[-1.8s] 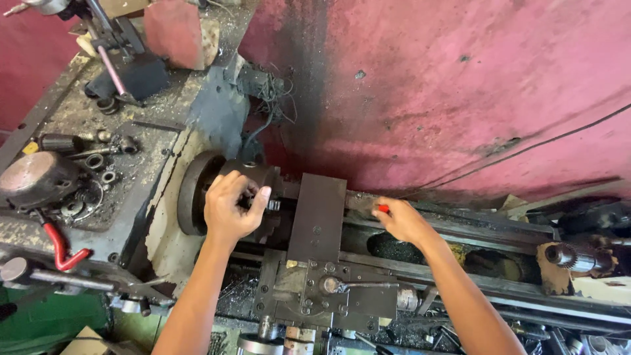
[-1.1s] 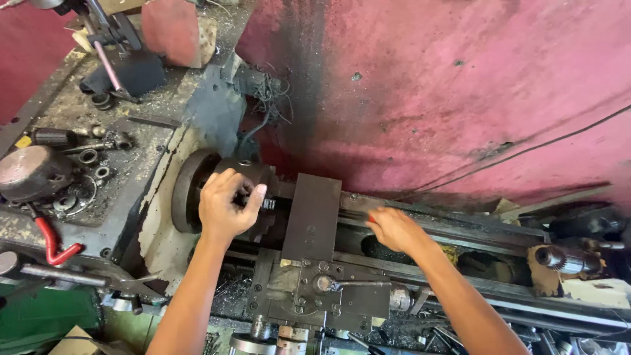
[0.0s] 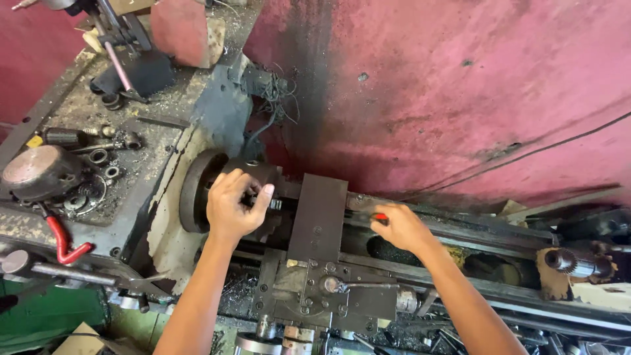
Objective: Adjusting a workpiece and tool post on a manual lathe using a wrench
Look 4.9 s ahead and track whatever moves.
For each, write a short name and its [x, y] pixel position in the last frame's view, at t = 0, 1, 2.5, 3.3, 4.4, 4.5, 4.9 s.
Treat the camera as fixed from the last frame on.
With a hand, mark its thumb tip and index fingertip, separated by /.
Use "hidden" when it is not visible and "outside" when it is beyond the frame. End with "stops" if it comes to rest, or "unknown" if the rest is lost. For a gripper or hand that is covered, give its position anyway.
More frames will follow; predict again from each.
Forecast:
small red-handled paintbrush: [372, 218] [377, 217] [377, 213] [417, 211] [386, 230] [407, 241] [364, 238]
right hand: [371, 224]/[376, 221] [380, 224]/[385, 228] [378, 223]/[383, 222] [413, 211]/[413, 213] [385, 233]/[391, 236] [410, 241]/[414, 243] [367, 238]/[363, 236]

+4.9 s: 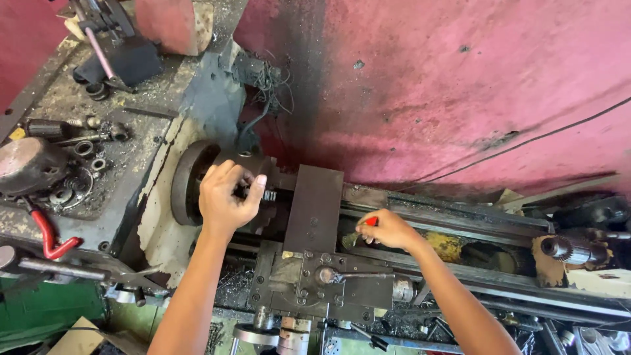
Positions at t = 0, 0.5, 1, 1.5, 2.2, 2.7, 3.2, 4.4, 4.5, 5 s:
small red-handled paintbrush: [361, 230] [375, 233] [415, 234] [366, 229] [363, 190] [366, 193] [376, 195] [381, 199] [370, 219] [361, 224]
right hand: [364, 229]/[359, 228] [376, 233]/[373, 233] [411, 237]/[419, 246] [365, 223]/[363, 229] [355, 180]/[363, 198] [354, 188]/[362, 206] [368, 187]/[369, 195] [383, 192]/[381, 193] [370, 208]/[367, 214] [361, 218]/[358, 223]

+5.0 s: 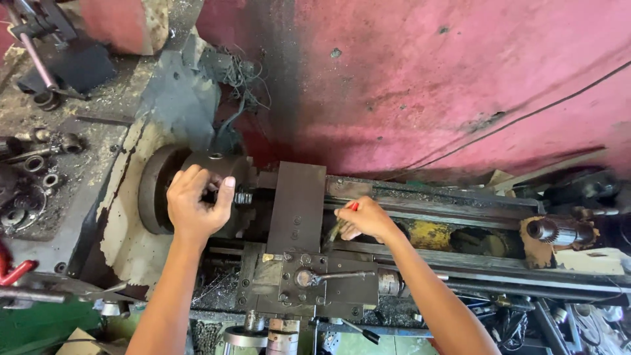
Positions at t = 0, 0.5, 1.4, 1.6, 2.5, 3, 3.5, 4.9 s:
small red-handled paintbrush: [343, 220] [352, 207] [349, 215] [345, 211] [340, 227] [346, 212] [344, 195] [373, 184]
right hand: [342, 213]/[340, 218] [343, 200]/[347, 204] [340, 209]/[344, 215] [338, 208]/[340, 212] [337, 232]/[336, 229] [345, 214]/[344, 212] [344, 192]/[344, 191] [367, 184]/[368, 184]

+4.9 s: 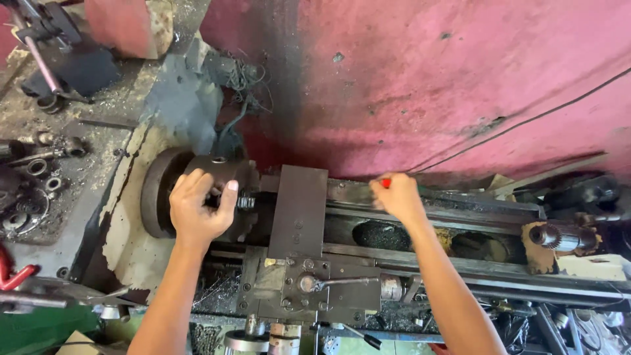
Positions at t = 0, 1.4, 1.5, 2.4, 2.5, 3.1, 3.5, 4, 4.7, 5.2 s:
small red-handled paintbrush: [375, 189] [348, 204] [346, 208] [370, 209] [393, 207] [431, 193] [407, 188] [433, 192] [451, 200] [444, 201]
right hand: [369, 189]/[370, 190] [349, 209]/[348, 204] [346, 211]/[344, 208] [374, 214]/[376, 216] [398, 218]/[401, 219] [433, 194]/[438, 193] [400, 187]/[401, 188] [432, 191]/[438, 192] [458, 194]/[465, 203] [447, 198]/[451, 202]

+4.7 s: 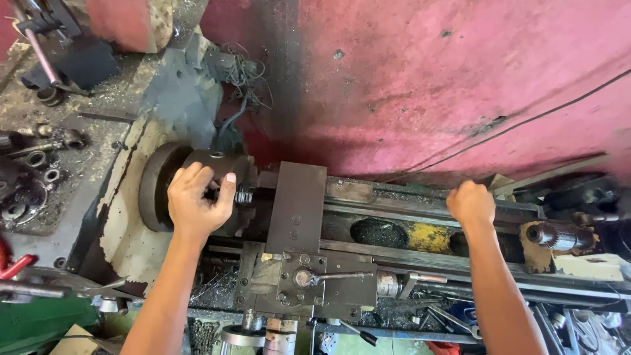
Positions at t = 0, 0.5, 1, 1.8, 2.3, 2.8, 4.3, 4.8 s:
small red-handled paintbrush: [450, 197] [442, 198] [400, 190] [466, 206] [383, 215] [463, 237] [416, 247] [427, 249]
right hand: [456, 192]/[464, 201] [445, 196]/[449, 200] [393, 189]/[395, 194] [470, 201]/[476, 208] [381, 217]/[379, 214] [469, 235]/[480, 240] [424, 255]/[422, 259] [432, 254]/[431, 251]

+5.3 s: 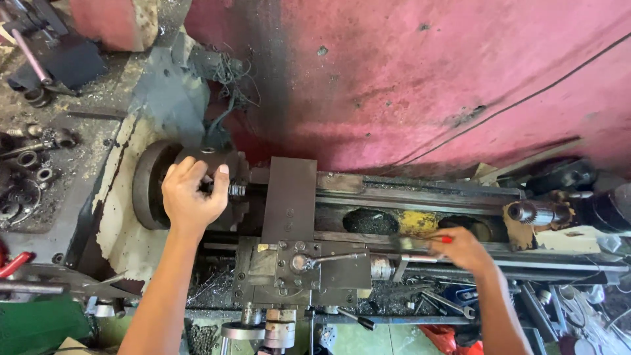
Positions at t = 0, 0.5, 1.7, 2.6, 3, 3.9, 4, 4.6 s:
small red-handled paintbrush: [426, 241] [460, 241] [387, 298] [381, 294] [411, 291] [385, 290] [413, 287] [383, 289]
right hand: [427, 249]/[426, 239] [456, 249]/[462, 241] [381, 294]/[381, 284] [379, 295]/[377, 288] [412, 290]/[405, 293] [386, 296]/[380, 287] [412, 291]/[411, 291] [381, 295]/[378, 282]

